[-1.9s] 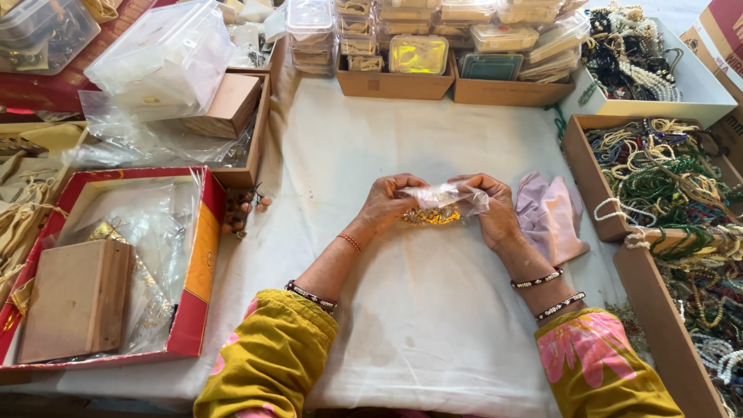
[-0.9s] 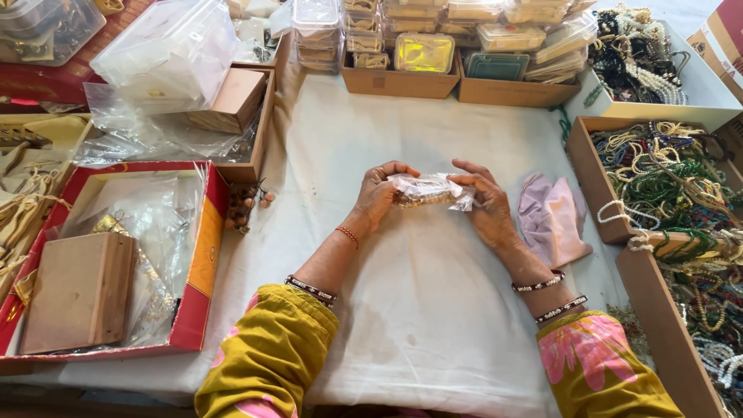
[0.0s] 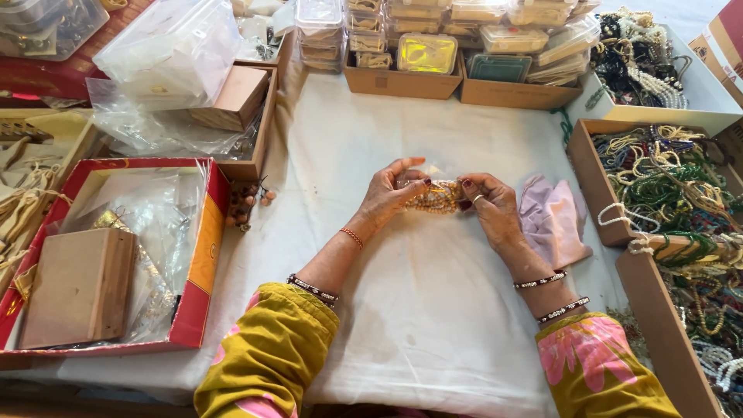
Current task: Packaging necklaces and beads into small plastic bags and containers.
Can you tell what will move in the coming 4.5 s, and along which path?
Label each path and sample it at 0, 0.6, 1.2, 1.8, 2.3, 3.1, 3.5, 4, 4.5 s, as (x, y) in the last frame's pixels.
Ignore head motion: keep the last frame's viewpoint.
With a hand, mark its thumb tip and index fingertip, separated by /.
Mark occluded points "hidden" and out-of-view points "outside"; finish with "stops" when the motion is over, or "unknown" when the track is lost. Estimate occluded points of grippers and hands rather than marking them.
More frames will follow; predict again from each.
gold bead necklace in a small plastic bag: (434, 195) (439, 185) (433, 202) (442, 201) (430, 197) (418, 175) (428, 168) (434, 160) (437, 162)
left hand: (425, 182)/(424, 162) (382, 147)/(380, 143) (426, 184)/(429, 180) (432, 204)/(432, 179) (427, 197)/(427, 180) (103, 319)/(64, 308) outside/(20, 411) outside (47, 378)/(65, 354)
right hand: (466, 182)/(459, 180) (475, 176)/(468, 174) (454, 190)/(449, 183) (455, 187)/(461, 163) (425, 204)/(431, 169) (423, 191)/(425, 158) (430, 183)/(439, 159) (435, 174)/(445, 154) (440, 175)/(448, 156)

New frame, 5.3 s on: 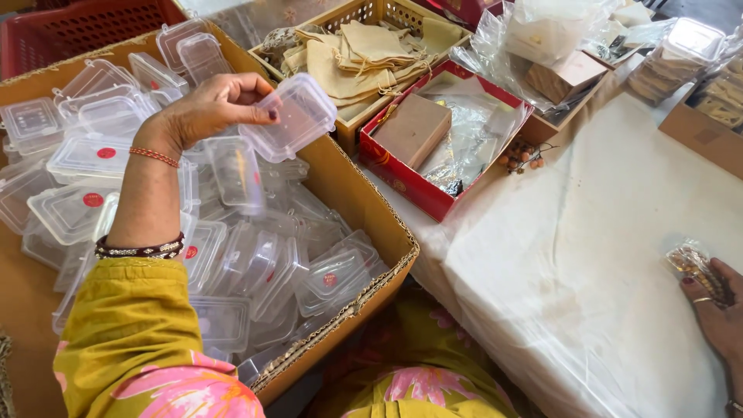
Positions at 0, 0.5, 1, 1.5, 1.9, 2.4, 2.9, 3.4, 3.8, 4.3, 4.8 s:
clear hinged plastic box with red sticker: (288, 117) (260, 102) (249, 104) (248, 111) (247, 116) (247, 116) (247, 116) (247, 116) (247, 116) (247, 116) (257, 109)
small clear plastic box: hidden hidden hidden hidden hidden (287, 179) (253, 99) (271, 151) (278, 163) hidden hidden
left hand: (274, 119)/(280, 110) (251, 87)/(248, 75) (266, 123)/(252, 100) (265, 139)/(258, 130) (321, 218)/(324, 207) (295, 195)/(289, 153) (249, 111)/(243, 98) (279, 135)/(276, 128) (339, 222)/(335, 212) (292, 162)/(285, 162) (277, 162)/(280, 143)

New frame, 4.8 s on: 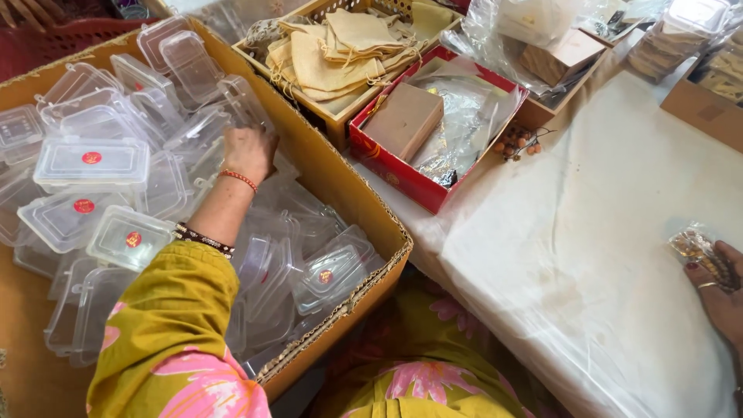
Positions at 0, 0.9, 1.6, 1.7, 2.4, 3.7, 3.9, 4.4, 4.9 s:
gold bead necklace in a small plastic bag: (697, 248) outside outside outside outside outside outside outside outside
clear hinged plastic box with red sticker: (246, 107) (658, 220) (692, 235) (691, 233) (710, 237) (714, 239) (723, 257) (719, 248) (644, 211)
left hand: (270, 160)/(272, 140) (670, 194)/(647, 172) (671, 259)/(675, 219) (687, 243)/(683, 214) (683, 214)/(682, 202) (705, 260)/(695, 194) (701, 273)/(714, 210) (673, 227)/(702, 204) (620, 203)/(629, 165)
right hand: (691, 264)/(718, 253) (669, 283)/(701, 259) (718, 275)/(734, 257) (714, 274)/(737, 252) (706, 270)/outside outside outside outside (725, 279)/(742, 271)

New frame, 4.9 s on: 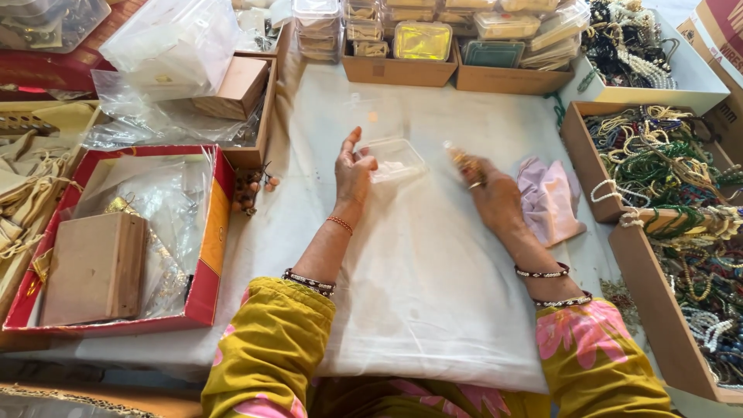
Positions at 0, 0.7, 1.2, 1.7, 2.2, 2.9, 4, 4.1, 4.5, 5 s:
gold bead necklace in a small plastic bag: (464, 164) (422, 184) (429, 175) (420, 176) (422, 182) (412, 185) (395, 194) (397, 193) (389, 195) (389, 194)
clear hinged plastic box with red sticker: (390, 159) (430, 170) (426, 164) (426, 163) (434, 165) stops
left hand: (373, 164)/(359, 129) (413, 185)/(414, 150) (407, 183)/(403, 144) (413, 180)/(408, 146) (413, 186)/(410, 146) (410, 187)/(414, 146) (418, 191)/(419, 160) (419, 190)/(418, 162) (424, 190)/(415, 162) (418, 179)/(418, 166)
right hand: (463, 173)/(468, 159) (438, 196)/(429, 179) (463, 172)/(464, 172) (450, 184)/(451, 168) (473, 167)/(476, 154) (465, 180)/(459, 174) (433, 201)/(444, 186) (433, 200)/(444, 184) (436, 197)/(437, 188) (427, 200)/(430, 195)

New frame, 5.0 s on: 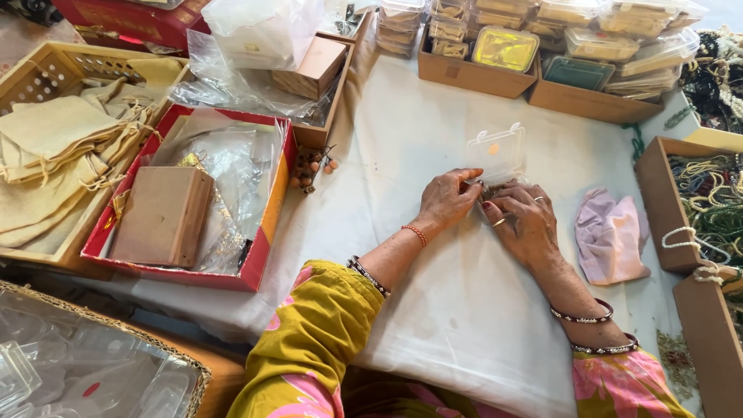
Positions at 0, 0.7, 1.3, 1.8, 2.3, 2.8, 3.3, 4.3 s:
gold bead necklace in a small plastic bag: (493, 190) (480, 201) (478, 200) (493, 201) (490, 199) (486, 199) (495, 202) (488, 193)
clear hinged plastic box with red sticker: (498, 176) (485, 184) (489, 185) (496, 188) (499, 188) (499, 187) (502, 189) (489, 183)
left hand: (480, 185)/(481, 172) (458, 179)/(469, 169) (457, 187)/(473, 161) (467, 190)/(479, 163) (473, 212)/(485, 166) (466, 200)/(482, 165) (477, 188)/(487, 167) (458, 184)/(452, 126)
right hand: (487, 208)/(490, 204) (491, 202)/(496, 196) (488, 207)/(492, 200) (519, 191)/(524, 194) (513, 194)/(517, 197) (504, 199)/(508, 199) (520, 193)/(521, 186) (521, 197)/(523, 190)

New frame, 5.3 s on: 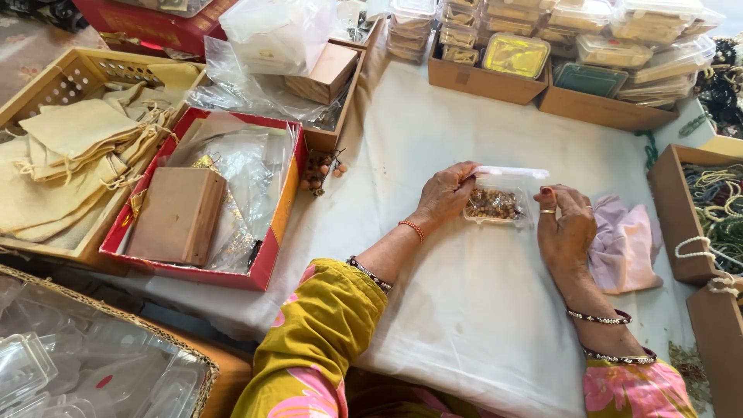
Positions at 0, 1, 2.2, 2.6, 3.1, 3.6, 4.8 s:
gold bead necklace in a small plastic bag: (492, 203) (501, 207) (511, 199) (513, 202) (517, 200) (510, 185) (487, 174)
clear hinged plastic box with red sticker: (500, 196) (506, 204) (513, 196) (516, 199) (518, 197) (513, 183) (489, 173)
left hand: (473, 175)/(482, 168) (501, 208)/(506, 174) (496, 188)/(498, 161) (500, 188)/(509, 170) (499, 186)/(502, 158) (487, 175)/(477, 146) (481, 193)/(474, 160)
right hand: (544, 189)/(541, 195) (544, 193)/(552, 175) (522, 203)/(535, 178) (525, 201)/(537, 175) (524, 202)/(537, 178) (525, 208)/(529, 194) (537, 197)/(541, 186)

